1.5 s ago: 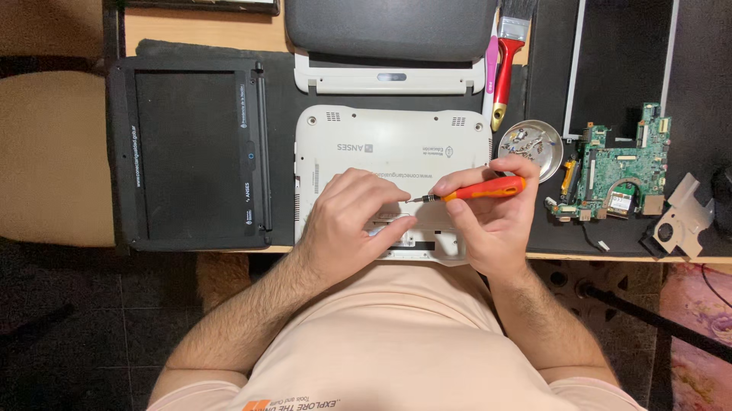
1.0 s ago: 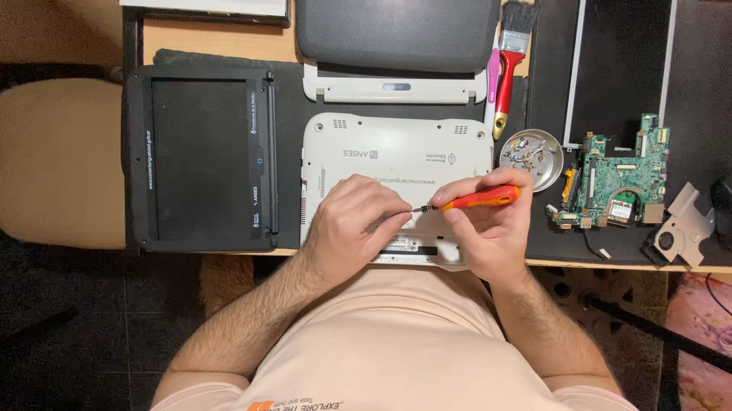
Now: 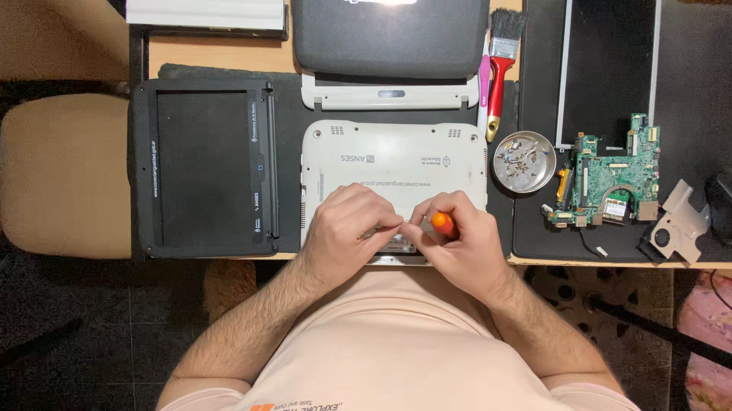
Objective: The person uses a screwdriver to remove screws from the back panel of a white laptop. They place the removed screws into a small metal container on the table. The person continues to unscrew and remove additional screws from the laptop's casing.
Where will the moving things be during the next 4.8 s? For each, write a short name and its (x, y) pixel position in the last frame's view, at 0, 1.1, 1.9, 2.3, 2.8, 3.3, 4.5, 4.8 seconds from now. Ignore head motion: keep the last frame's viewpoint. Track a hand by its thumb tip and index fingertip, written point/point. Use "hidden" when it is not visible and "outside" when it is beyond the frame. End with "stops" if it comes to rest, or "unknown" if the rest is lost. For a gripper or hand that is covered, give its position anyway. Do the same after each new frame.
red and orange screwdriver: (443, 224) (563, 179) (561, 170) (558, 165) (560, 165) (575, 159) (476, 200) (475, 203)
left hand: (403, 218)/(398, 227) (420, 227)/(401, 228) (419, 227)/(411, 222) (419, 230)/(410, 223) (424, 234)/(411, 222) (421, 231)/(410, 223) (414, 224)/(413, 214) (408, 219)/(411, 220)
right hand: (411, 223)/(432, 224) (542, 181)/(559, 176) (527, 169)/(545, 151) (523, 159)/(549, 148) (531, 157)/(555, 150) (545, 153)/(570, 146) (465, 200)/(480, 174) (462, 204)/(479, 181)

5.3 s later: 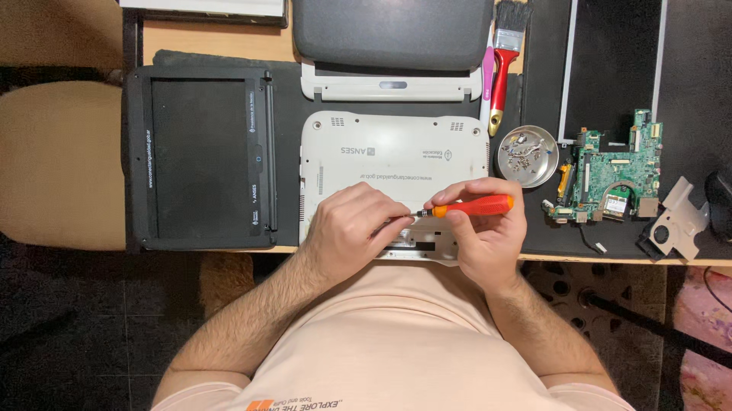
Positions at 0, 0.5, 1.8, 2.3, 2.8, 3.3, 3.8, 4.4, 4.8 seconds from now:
red and orange screwdriver: (472, 208) (483, 216) (493, 192) (472, 220) (468, 224) (460, 228) (445, 235) (443, 231) (440, 232)
white laptop: (395, 188) (395, 188) (389, 173) stops
left hand: (407, 211)/(407, 214) (415, 219)/(408, 205) (406, 212)/(403, 197) (408, 243)/(399, 239) stops
right hand: (447, 209)/(470, 187) (462, 216)/(485, 194) (482, 194)/(530, 158) (449, 226)/(480, 194) (446, 231)/(472, 198) (438, 234)/(457, 206) (434, 239)/(441, 218) (437, 238)/(439, 213) (431, 237)/(439, 230)

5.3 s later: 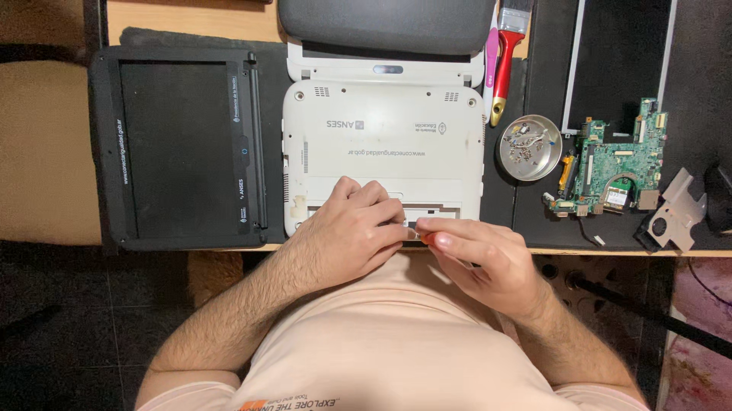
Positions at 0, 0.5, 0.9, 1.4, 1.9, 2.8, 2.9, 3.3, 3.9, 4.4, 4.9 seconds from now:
red and orange screwdriver: (431, 237) (430, 240) (439, 242) (445, 242) (446, 243) (442, 244) (439, 243) (441, 246) (442, 246) (475, 234) (603, 157)
left hand: (404, 240)/(398, 238) (402, 240)/(396, 240) (401, 241)/(393, 240) (399, 239)/(392, 242) (397, 235)/(386, 240) (396, 237)/(385, 242) (397, 238)/(385, 243) (397, 238)/(383, 243) (398, 238)/(386, 243) (402, 241)/(391, 241) (406, 238)/(393, 241)
right hand: (430, 243)/(431, 238) (427, 241)/(430, 236) (428, 244)/(442, 240) (434, 246)/(449, 246) (433, 245)/(447, 245) (430, 243)/(447, 248) (427, 245)/(440, 246) (428, 245)/(444, 249) (432, 245)/(444, 247) (454, 240)/(492, 216) (582, 157)/(649, 154)

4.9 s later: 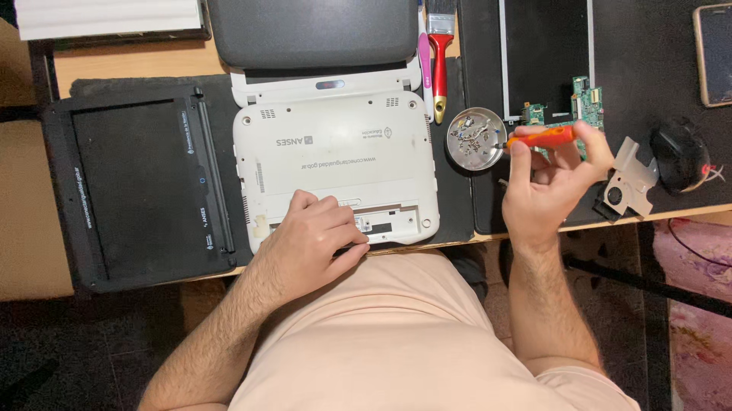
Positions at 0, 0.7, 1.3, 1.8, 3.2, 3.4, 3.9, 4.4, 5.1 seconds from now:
red and orange screwdriver: (538, 138) (527, 132) (457, 170) (385, 172) (327, 216) (323, 219) (316, 226) (317, 223) (298, 248)
left hand: (367, 242)/(356, 246) (366, 243)/(355, 246) (361, 240)/(341, 237) (331, 216)/(330, 206) (291, 251)/(288, 257) (295, 252)/(292, 255) stops
right hand: (521, 141)/(574, 129) (509, 131)/(553, 108) (444, 178)/(488, 139) (374, 183)/(407, 133) (322, 231)/(326, 192) (317, 234)/(316, 200) (313, 238)/(304, 208) (314, 238)/(304, 206) (308, 253)/(293, 246)

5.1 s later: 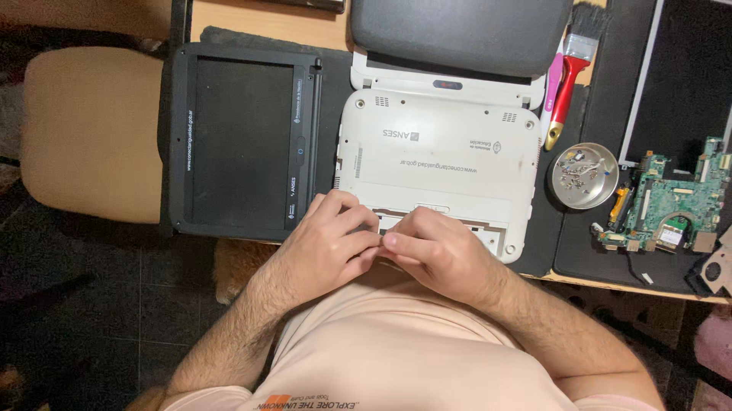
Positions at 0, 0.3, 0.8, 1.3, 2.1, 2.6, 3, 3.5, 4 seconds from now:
red and orange screwdriver: (387, 242) (393, 242) (393, 240) (397, 238) (399, 238) stops
right hand: (391, 248)/(387, 240) (395, 249)/(392, 240) (391, 253)/(390, 241) (397, 246)/(398, 236) (394, 247)/(403, 234) (390, 247)/(396, 234) (393, 244)/(402, 231) (392, 245)/(402, 232) (395, 241)/(402, 225)

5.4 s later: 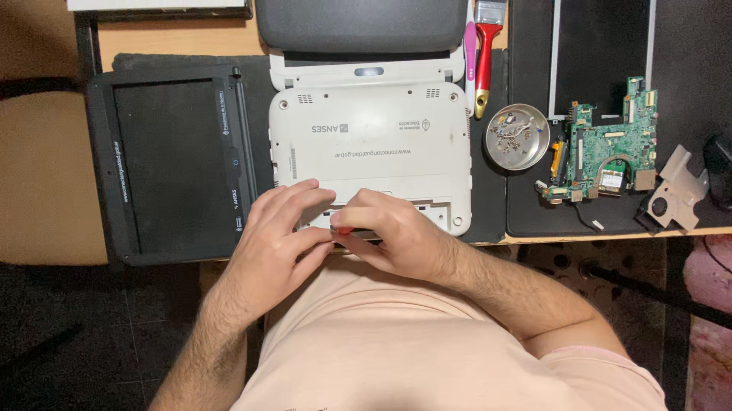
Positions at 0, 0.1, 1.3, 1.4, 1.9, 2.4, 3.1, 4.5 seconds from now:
red and orange screwdriver: (343, 228) (361, 221) (565, 146) (560, 145) (575, 148) (460, 173) (420, 169) (399, 203)
left hand: (330, 244)/(331, 240) (331, 243)/(335, 240) (366, 233)/(339, 232) (366, 232)/(340, 231) (366, 232)/(341, 230) (377, 207)/(369, 196) (368, 204)/(364, 201) (366, 232)/(352, 236)
right hand: (340, 235)/(332, 223) (347, 234)/(347, 202) (543, 146)/(597, 140) (540, 146)/(592, 139) (559, 147)/(618, 143) (442, 182)/(494, 151) (406, 184)/(448, 145) (390, 220)/(409, 181)

